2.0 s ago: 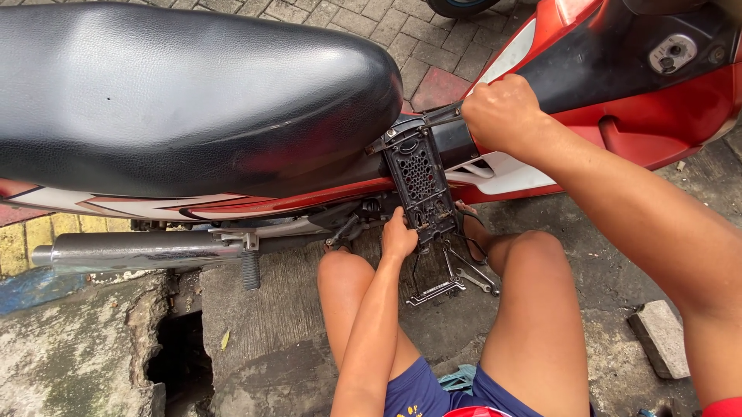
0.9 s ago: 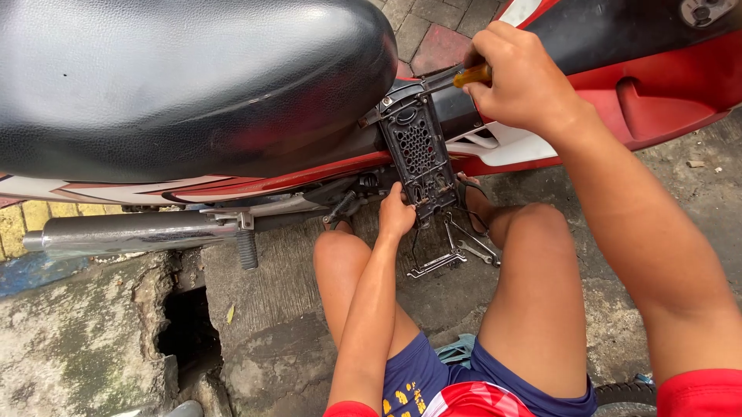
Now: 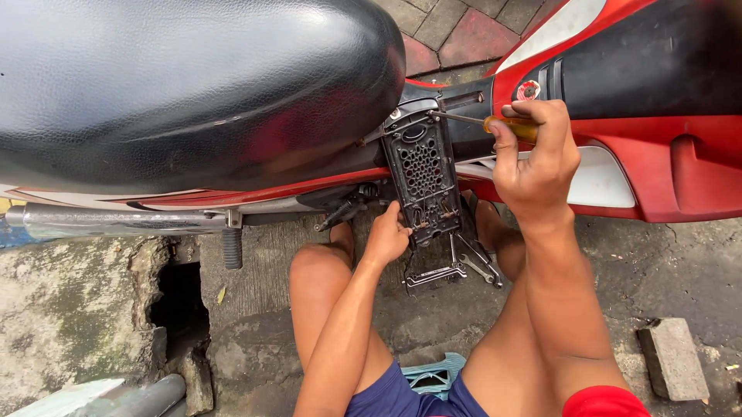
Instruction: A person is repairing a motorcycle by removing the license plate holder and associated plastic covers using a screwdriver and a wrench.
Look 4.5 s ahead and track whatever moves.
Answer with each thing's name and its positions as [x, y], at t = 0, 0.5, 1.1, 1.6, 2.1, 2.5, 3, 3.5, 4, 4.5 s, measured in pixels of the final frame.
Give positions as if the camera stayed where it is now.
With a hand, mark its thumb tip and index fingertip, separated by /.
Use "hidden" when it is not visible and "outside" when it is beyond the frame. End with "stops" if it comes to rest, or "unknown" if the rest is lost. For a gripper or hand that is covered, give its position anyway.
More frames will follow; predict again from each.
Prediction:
screwdriver with amber handle: [489, 124] [479, 129] [538, 144] [498, 176] [488, 194] [501, 212] [521, 236] [498, 225] [478, 231] [477, 228]
black perforated rack with metal brackets: [423, 174] [425, 173] [429, 169] [428, 171] [437, 180] [444, 199] [456, 220] [443, 202] [429, 182] [430, 182]
left hand: [408, 231]/[401, 211] [410, 234]/[403, 213] [410, 228]/[406, 211] [408, 220]/[407, 212] [409, 223]/[415, 217] [410, 227]/[418, 225] [413, 245]/[423, 232] [415, 278]/[410, 245] [405, 246]/[398, 227] [410, 234]/[411, 229]
right hand: [495, 117]/[516, 105] [476, 140]/[495, 119] [535, 127]/[527, 135] [484, 172]/[493, 171] [469, 202]/[483, 200] [484, 211]/[484, 209] [494, 230]/[490, 226] [478, 221]/[477, 214] [456, 227]/[458, 225] [458, 223]/[461, 222]

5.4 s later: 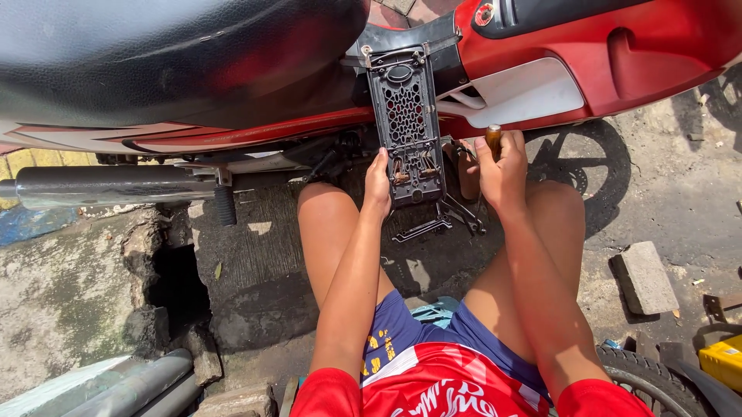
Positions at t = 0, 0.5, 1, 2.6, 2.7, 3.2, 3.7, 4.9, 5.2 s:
screwdriver with amber handle: [492, 148] [486, 65] [449, 19] [448, 11] [449, 15] [449, 19] [467, 13] [457, 20] [442, 23]
right hand: [480, 139]/[485, 146] [511, 53]/[518, 42] [459, 6]/outside [472, 0]/[471, 2] outside/[485, 9] outside [477, 17]/[492, 0] [464, 18]/[483, 9] outside/[466, 1]

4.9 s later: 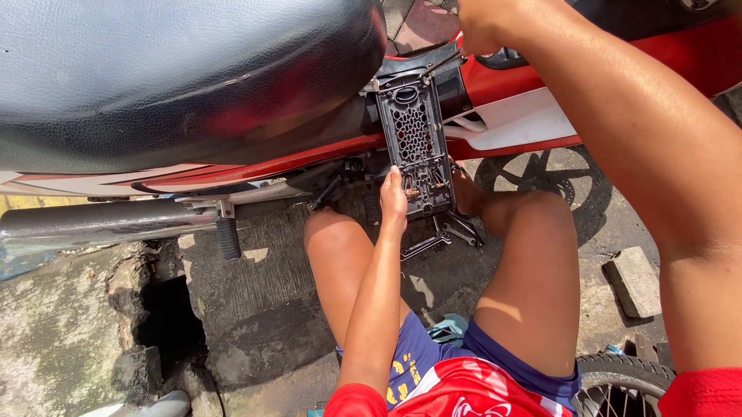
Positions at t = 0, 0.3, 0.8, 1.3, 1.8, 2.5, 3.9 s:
screwdriver with amber handle: [460, 51] [450, 56] [459, 57] [465, 56] [444, 56] [437, 56] [448, 57]
right hand: [467, 49]/[486, 41] [470, 31]/[473, 36] [480, 47]/[474, 46] [485, 52]/[498, 56] [471, 39]/[469, 54] [462, 33]/[469, 53] [467, 37]/[481, 50]

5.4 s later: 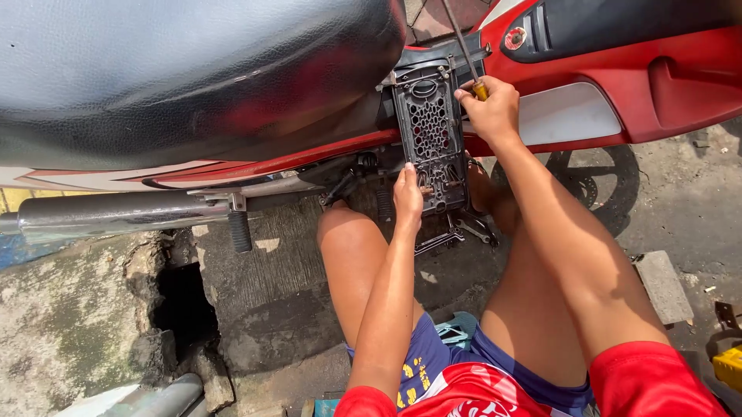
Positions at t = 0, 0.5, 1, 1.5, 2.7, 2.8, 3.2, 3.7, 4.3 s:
screwdriver with amber handle: [478, 85] [456, 78] [452, 80] [449, 81] [448, 76] [448, 78] [467, 76] [458, 74] [457, 75]
right hand: [457, 92]/[464, 90] [447, 79]/[452, 81] [441, 81]/[450, 76] [446, 82]/[450, 72] [449, 84]/[453, 71] [449, 85]/[454, 70] [460, 80]/[465, 77] [450, 79]/[454, 81] [448, 80]/[446, 76]

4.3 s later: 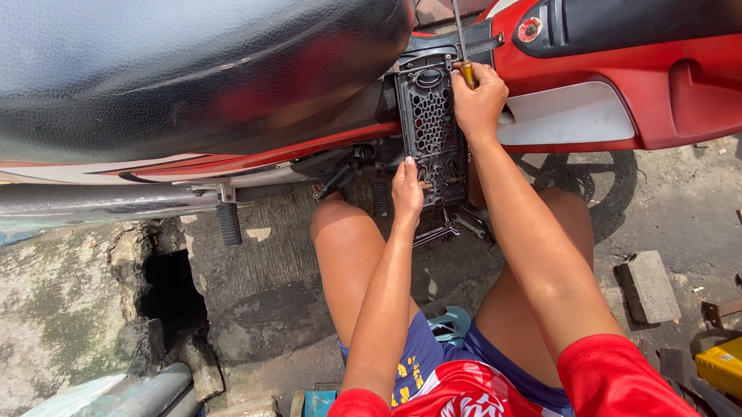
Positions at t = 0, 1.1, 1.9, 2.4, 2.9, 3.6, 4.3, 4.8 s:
screwdriver with amber handle: [466, 67] [471, 64] [459, 64] [491, 99] [523, 176] [523, 183] [522, 181] [528, 191]
black perforated rack with metal brackets: [432, 133] [435, 131] [435, 133] [436, 131] [434, 129] [438, 140] [458, 152] [463, 158]
left hand: [407, 160]/[410, 157] [407, 160]/[411, 157] [409, 159]/[410, 157] [408, 161]/[414, 161] [409, 156]/[405, 157] [406, 158]/[416, 159] [426, 156]/[440, 152] [420, 179]/[434, 163]
right hand: [456, 73]/[455, 68] [461, 68]/[461, 63] [457, 68]/[461, 67] [482, 104]/[489, 99] [513, 182]/[519, 176] [516, 188]/[522, 183] [514, 188]/[513, 187] [517, 188]/[515, 189]

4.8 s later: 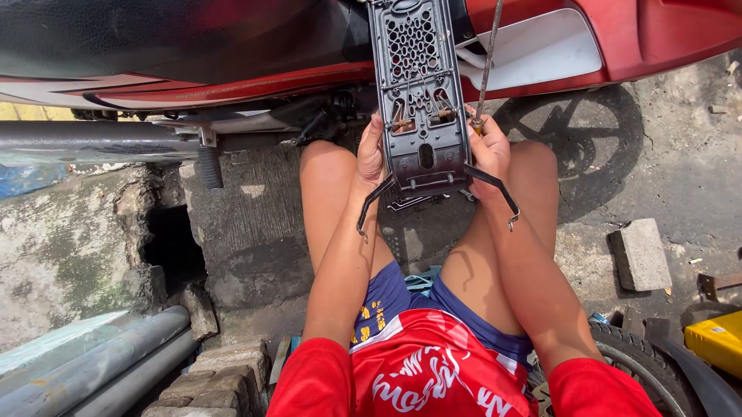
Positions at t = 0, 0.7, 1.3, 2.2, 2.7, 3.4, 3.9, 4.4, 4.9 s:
screwdriver with amber handle: [478, 122] [502, 117] [487, 166] [474, 255] [466, 265] [466, 296] [460, 303] [453, 303] [462, 291]
black perforated rack with metal brackets: [419, 90] [431, 97] [441, 162] [426, 218] [415, 233] [411, 252] [405, 248] [398, 248] [411, 245]
left hand: [380, 115]/[396, 101] [407, 153]/[411, 133] [410, 224]/[418, 197] [421, 163]/[429, 157] [400, 186]/[410, 175] [429, 247]/[335, 182] [432, 215]/[328, 191] [422, 210]/[320, 187] [436, 209]/[347, 184]
right hand: [467, 118]/[466, 120] [489, 121]/[490, 121] [477, 172]/[477, 173] [463, 258]/[467, 249] [455, 270]/[459, 261] [446, 287]/[452, 276] [440, 291]/[447, 281] [433, 291]/[439, 282] [446, 283]/[451, 275]

